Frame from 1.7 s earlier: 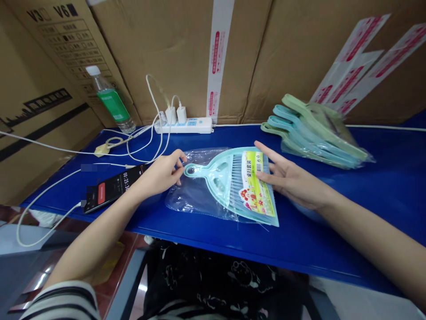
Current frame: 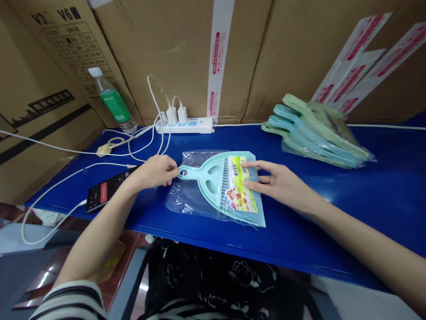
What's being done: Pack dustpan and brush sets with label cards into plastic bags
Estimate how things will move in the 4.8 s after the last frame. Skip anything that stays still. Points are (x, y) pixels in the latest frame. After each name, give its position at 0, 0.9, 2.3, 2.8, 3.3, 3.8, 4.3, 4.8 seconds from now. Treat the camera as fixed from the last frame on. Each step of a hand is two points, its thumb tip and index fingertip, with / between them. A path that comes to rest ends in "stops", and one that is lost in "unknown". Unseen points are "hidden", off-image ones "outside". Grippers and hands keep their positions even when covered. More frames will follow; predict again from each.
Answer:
light blue dustpan and brush set with label card: (224, 184) (219, 182) (210, 181) (201, 179) stops
left hand: (172, 173)/(170, 182) (167, 174)/(164, 181) (164, 167)/(160, 178) (155, 164)/(153, 174) (154, 165)/(148, 176) (158, 162)/(162, 167) stops
right hand: (240, 185)/(234, 167) (238, 182)/(229, 168) (244, 180)/(234, 168) (246, 183)/(237, 171) (245, 183)/(237, 175) (236, 190)/(226, 176) (233, 193)/(216, 178) (227, 204)/(211, 190)

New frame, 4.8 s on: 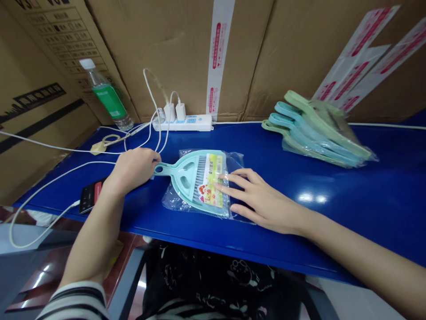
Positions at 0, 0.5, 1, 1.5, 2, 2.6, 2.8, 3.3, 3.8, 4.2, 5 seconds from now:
light blue dustpan and brush set with label card: (198, 179) (199, 178) (206, 179) (219, 174) (220, 172) (223, 171) (223, 171) (223, 171) (223, 171) (224, 171) (226, 174)
clear plastic bag: (209, 184) (209, 184) (214, 187) (224, 186) (222, 181) (223, 180) (223, 181) (223, 181) (223, 179) stops
left hand: (152, 162)/(158, 168) (184, 171)/(190, 170) (197, 208)/(206, 217) (188, 183)/(191, 194) (183, 172)/(191, 177) (197, 188)/(197, 192) (194, 190)/(191, 198) (191, 219)/(193, 199) (195, 197)/(201, 192) (199, 191)/(197, 199) (202, 187)/(199, 195)
right hand: (227, 205)/(211, 190) (236, 190)/(224, 172) (245, 186)/(238, 183) (257, 176)/(248, 172) (256, 191)/(257, 197) (255, 193)/(261, 201) (255, 195)/(263, 203) (254, 195)/(264, 205) (252, 207)/(252, 201) (253, 196)/(258, 205) (250, 193)/(253, 191)

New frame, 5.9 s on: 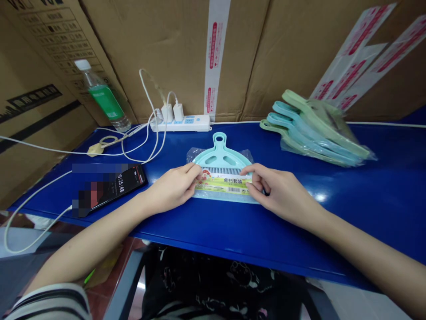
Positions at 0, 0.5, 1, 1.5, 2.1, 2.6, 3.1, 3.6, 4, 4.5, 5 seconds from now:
left hand: (193, 182)/(198, 185) (193, 183)/(218, 183) (199, 184)/(218, 182) (187, 177)/(197, 182) (191, 175)/(187, 180) (186, 175)/(190, 173) (185, 181)/(187, 179) (186, 180)/(186, 181) (192, 186)/(190, 186) (194, 185)/(190, 187) (212, 204)/(217, 195)
right hand: (250, 182)/(240, 179) (252, 180)/(242, 180) (232, 192)/(222, 185) (246, 187)/(245, 191) (252, 184)/(263, 192) (255, 183)/(259, 175) (255, 184)/(259, 179) (255, 181)/(258, 178) (255, 169)/(261, 168) (251, 173)/(253, 160) (253, 183)/(242, 169)

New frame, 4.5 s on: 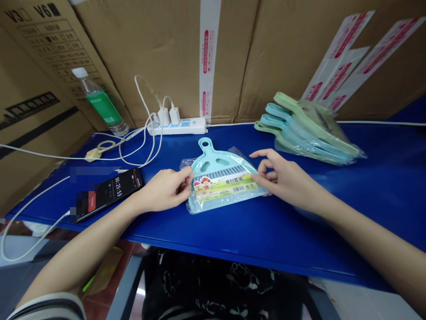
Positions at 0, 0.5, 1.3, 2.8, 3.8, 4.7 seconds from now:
left hand: (190, 188)/(187, 189) (208, 206)/(213, 196) (208, 205)/(216, 195) (187, 184)/(184, 197) (182, 187)/(183, 187) (179, 186)/(177, 189)
right hand: (245, 174)/(247, 162) (248, 184)/(237, 171) (233, 198)/(221, 193) (248, 186)/(266, 200) (253, 190)/(261, 188) (253, 193)/(264, 191)

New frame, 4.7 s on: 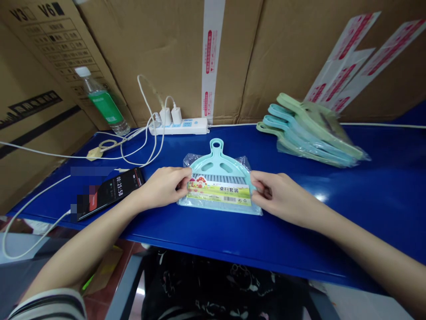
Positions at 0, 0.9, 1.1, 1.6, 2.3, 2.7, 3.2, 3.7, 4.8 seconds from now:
left hand: (181, 186)/(179, 189) (208, 202)/(215, 194) (209, 200)/(215, 195) (187, 184)/(179, 195) (183, 187)/(182, 188) (183, 183)/(182, 182) (183, 184)/(181, 182) (183, 186)/(183, 184) (200, 212)/(214, 190)
right hand: (255, 194)/(266, 192) (232, 205)/(218, 197) (231, 202)/(220, 198) (247, 196)/(259, 205) (250, 193)/(258, 193) (250, 189)/(260, 188) (253, 191)/(264, 189) (249, 191)/(250, 188) (277, 151)/(283, 152)

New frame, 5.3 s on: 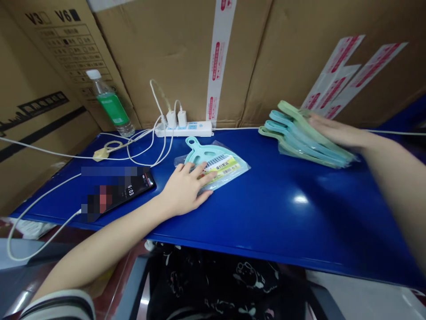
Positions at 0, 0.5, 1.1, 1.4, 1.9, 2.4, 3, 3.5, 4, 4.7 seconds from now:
light blue dustpan and brush set with label card: (210, 164) (201, 161) (196, 158) (198, 158) stops
clear plastic bag: (212, 166) (202, 163) (197, 161) (198, 160) stops
stack of bagged green and blue dustpan sets: (308, 138) (292, 142) (263, 149) (264, 148) (267, 147) stops
left hand: (210, 190)/(214, 174) (207, 183)/(206, 168) (202, 181)/(203, 166) (203, 180)/(203, 166) (215, 195)/(198, 200) (215, 195)/(198, 200) (216, 197)/(199, 200) (212, 195)/(202, 198) (216, 198)/(201, 201) (217, 197)/(202, 199)
right hand: (306, 115)/(304, 113) (280, 125)/(274, 120) (258, 134)/(250, 127) (270, 128)/(257, 135) (227, 200)/(240, 206) (231, 197)/(243, 204) stops

